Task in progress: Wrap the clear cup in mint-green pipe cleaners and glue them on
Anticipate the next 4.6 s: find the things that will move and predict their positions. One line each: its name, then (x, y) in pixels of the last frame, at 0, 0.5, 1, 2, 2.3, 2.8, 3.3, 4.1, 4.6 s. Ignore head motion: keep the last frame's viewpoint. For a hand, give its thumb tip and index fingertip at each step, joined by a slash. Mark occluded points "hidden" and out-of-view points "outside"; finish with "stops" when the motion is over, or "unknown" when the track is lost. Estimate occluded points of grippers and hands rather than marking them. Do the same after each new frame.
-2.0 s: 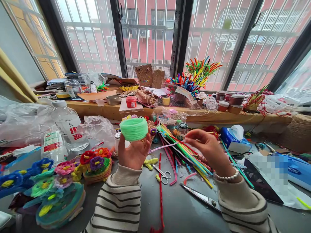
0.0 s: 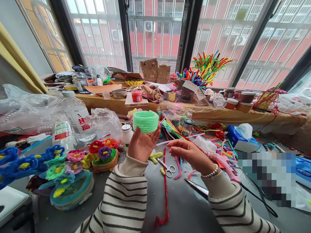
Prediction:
cup wrapped in mint-green pipe cleaners: (146, 121) (146, 121) (150, 124) (157, 128) (158, 129) (153, 129) stops
left hand: (140, 125)/(149, 119) (140, 124)/(150, 120) (141, 125)/(155, 121) (147, 129)/(161, 123) (154, 132)/(163, 126) (140, 125)/(163, 130) (141, 127)/(164, 126) (139, 130)/(157, 127) (141, 129)/(156, 126)
right hand: (172, 148)/(168, 146) (173, 144)/(172, 144) (160, 162)/(164, 162) (156, 166)/(155, 161) (154, 165)/(152, 162) (158, 164)/(154, 160) (157, 166)/(156, 164) (157, 166)/(156, 164) (163, 158)/(160, 159)

